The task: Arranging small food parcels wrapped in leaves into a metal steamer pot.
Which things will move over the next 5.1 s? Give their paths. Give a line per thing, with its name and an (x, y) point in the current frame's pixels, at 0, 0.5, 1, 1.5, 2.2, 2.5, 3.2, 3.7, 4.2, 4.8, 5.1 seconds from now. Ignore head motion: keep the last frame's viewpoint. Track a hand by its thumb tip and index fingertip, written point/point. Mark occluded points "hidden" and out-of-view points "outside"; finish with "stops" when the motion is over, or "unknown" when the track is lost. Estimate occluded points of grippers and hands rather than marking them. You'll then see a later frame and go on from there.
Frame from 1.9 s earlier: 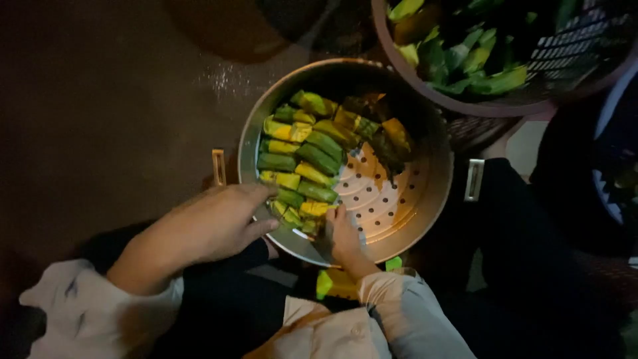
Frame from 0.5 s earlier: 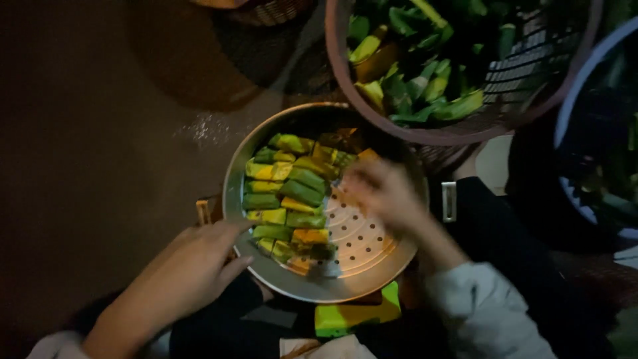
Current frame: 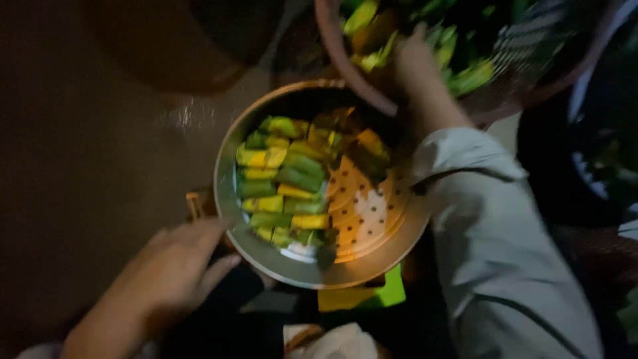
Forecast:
dark green leaf parcel with tie: (404, 48) (306, 252) (290, 266) (288, 262) (296, 259) stops
small yellow-green leaf parcel: (375, 33) (375, 33) (375, 33) (375, 33) (375, 33) (375, 33) (375, 33) (377, 54) (393, 42) (320, 267) (324, 264)
left hand: (229, 263)/(232, 227) (216, 285)/(216, 246) (220, 290)/(218, 250) (227, 286)/(222, 244) (227, 289)/(224, 245) (226, 290)/(225, 247) (230, 287)/(234, 239) (226, 287)/(226, 241) (232, 286)/(231, 232) (227, 283)/(222, 250) (226, 274)/(224, 239)
right hand: (401, 48)/(419, 30) (321, 262)/(326, 248) (292, 274)/(293, 265) (285, 267)/(288, 254) (312, 261)/(323, 265) (325, 265)/(330, 265) (316, 244)/(321, 248) (397, 41)/(402, 50) (379, 55)/(401, 39) (317, 273)/(332, 254) (339, 253)/(341, 251)

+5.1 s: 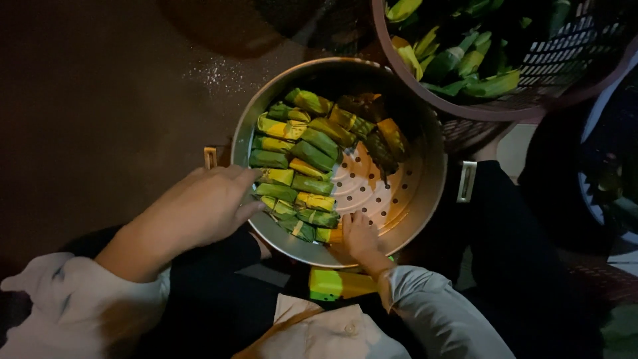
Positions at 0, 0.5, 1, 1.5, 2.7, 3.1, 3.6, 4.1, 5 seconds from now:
long yellow leaf parcel: (404, 9) (404, 9) (418, 3) (423, 2) (291, 174) (339, 172) (367, 151) (363, 151) (370, 149)
left hand: (257, 206)/(257, 177) (256, 205)/(256, 182) (262, 211)/(259, 176) (258, 212)/(258, 177) (274, 166)/(288, 156) (316, 226)/(314, 175) (308, 252)/(320, 232) (302, 248)/(319, 236) (289, 229)/(302, 204)
right hand: (346, 227)/(349, 225) (348, 186)/(348, 185) (436, 7)/outside (424, 11)/(432, 5) (335, 219)/(373, 141) (342, 189)/(350, 168) (364, 160)/(379, 151) (363, 167)/(365, 157) (509, 15)/(527, 17)

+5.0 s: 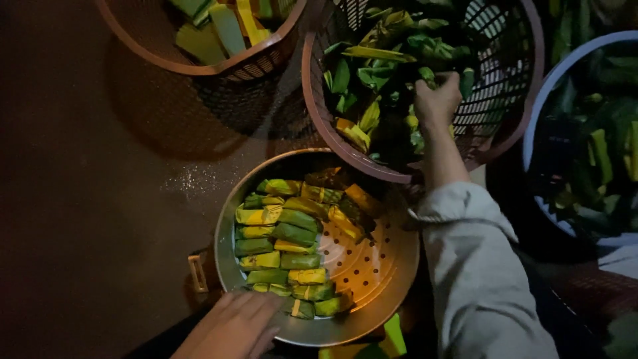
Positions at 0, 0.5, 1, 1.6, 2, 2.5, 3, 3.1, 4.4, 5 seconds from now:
light green leaf parcel: (429, 78) (322, 284) (284, 311) (269, 320) outside (291, 297) (268, 294) (248, 281) (258, 287) (305, 266)
left hand: (271, 336)/(280, 305) (231, 339)/(244, 258) (257, 355)/(250, 324) outside/(241, 348) outside outside/(211, 294) (271, 349)/(254, 265) (234, 302)/(250, 271) (226, 282)/(258, 255) (289, 278)/(289, 257)
right hand: (422, 81)/(439, 78) (383, 325)/(379, 299) (303, 346)/(293, 325) (293, 356)/(290, 352) outside/(246, 358) (288, 333)/(279, 322) (260, 304)/(272, 283) (245, 312)/(243, 286) (285, 311)/(290, 268) (300, 285)/(300, 265)

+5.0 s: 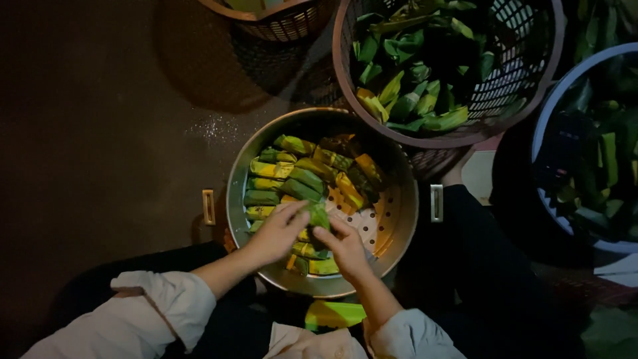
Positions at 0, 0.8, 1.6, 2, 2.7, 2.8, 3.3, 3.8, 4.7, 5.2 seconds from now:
light green leaf parcel: (318, 218) (331, 199) (333, 194) (341, 204) stops
dark green leaf parcel: hidden hidden hidden (438, 65) (425, 66) (397, 98) (286, 214) (302, 254) (323, 264) (341, 265)
left hand: (309, 214)/(307, 203) (310, 238)/(311, 233) (311, 247)/(311, 243) (304, 251)/(309, 238) (308, 237)/(309, 225) (313, 232)/(314, 217) (292, 235)/(314, 209) (296, 307)/(339, 254) (307, 267)/(314, 254) (310, 280)/(327, 252)
right hand: (313, 230)/(314, 216) (328, 206)/(339, 195) (333, 207)/(342, 200) (421, 82)/(428, 49) (424, 88)/(421, 95) (409, 142)/(401, 140) (329, 278)/(315, 215) (316, 264)/(307, 230) (336, 313)/(340, 300) (331, 270)/(332, 254)

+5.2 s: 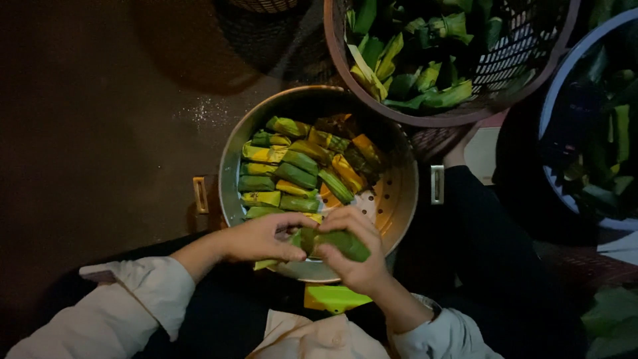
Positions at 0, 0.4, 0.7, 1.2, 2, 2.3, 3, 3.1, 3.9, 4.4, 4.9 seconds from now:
dark green leaf parcel: (331, 243) (278, 233) (291, 228) (332, 218) (322, 191) (322, 195) stops
tied olive-green leaf parcel: (449, 27) (449, 27) (449, 27) (449, 27) (449, 27) (449, 27) (449, 27) (449, 27) (476, 83) (358, 252) (396, 277)
left hand: (299, 258)/(318, 230) (272, 190)/(296, 195) (289, 213)/(304, 182) (287, 208)/(292, 188) (297, 214)/(304, 214) (296, 218)/(303, 219) (295, 227)/(299, 223) (290, 226)/(296, 220) (290, 221)/(295, 209) (355, 254)/(361, 220) (437, 308)/(409, 250)
right hand: (319, 249)/(320, 232) (269, 300)/(274, 232) (289, 240)/(289, 210) (333, 229)/(339, 216) (331, 187)/(322, 180) (332, 207)/(330, 204) (352, 152)/(343, 156) (393, 74)/(397, 70) (487, 91)/(500, 71) (370, 285)/(383, 272) (415, 315)/(419, 283)

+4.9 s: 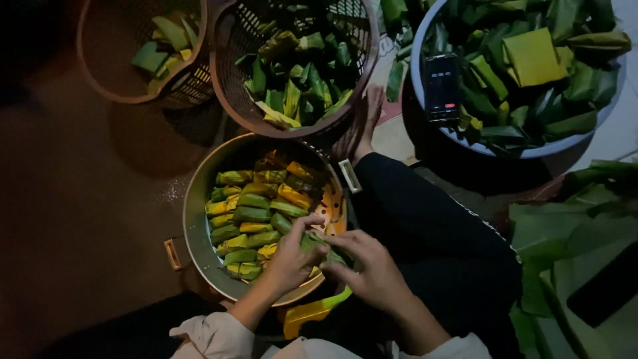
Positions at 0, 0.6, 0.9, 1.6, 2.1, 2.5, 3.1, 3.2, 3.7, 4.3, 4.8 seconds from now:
tied olive-green leaf parcel: (323, 250) (330, 235) (331, 233) (310, 253) (292, 252) (290, 244) stops
glossy green leaf parcel: hidden hidden hidden hidden hidden hidden (316, 87) (310, 89) (307, 90) (328, 243) (315, 236)
left hand: (326, 251)/(321, 222) (325, 219)/(322, 209) (311, 219)/(315, 212) (280, 230)/(278, 237) (278, 238)/(269, 242) (272, 228)/(263, 229) (329, 102)/(300, 74) (323, 97)/(294, 82) (314, 95)/(293, 90) (310, 258)/(317, 239) (317, 250)/(316, 242)
right hand: (327, 269)/(326, 243) (340, 256)/(347, 232) (335, 239)/(336, 227) (306, 252)/(313, 244) (286, 241)/(290, 240) (318, 227)/(315, 209) (446, 172)/(443, 170) (443, 174)/(441, 173) (420, 182)/(419, 179) (349, 252)/(347, 231) (336, 236)/(339, 217)

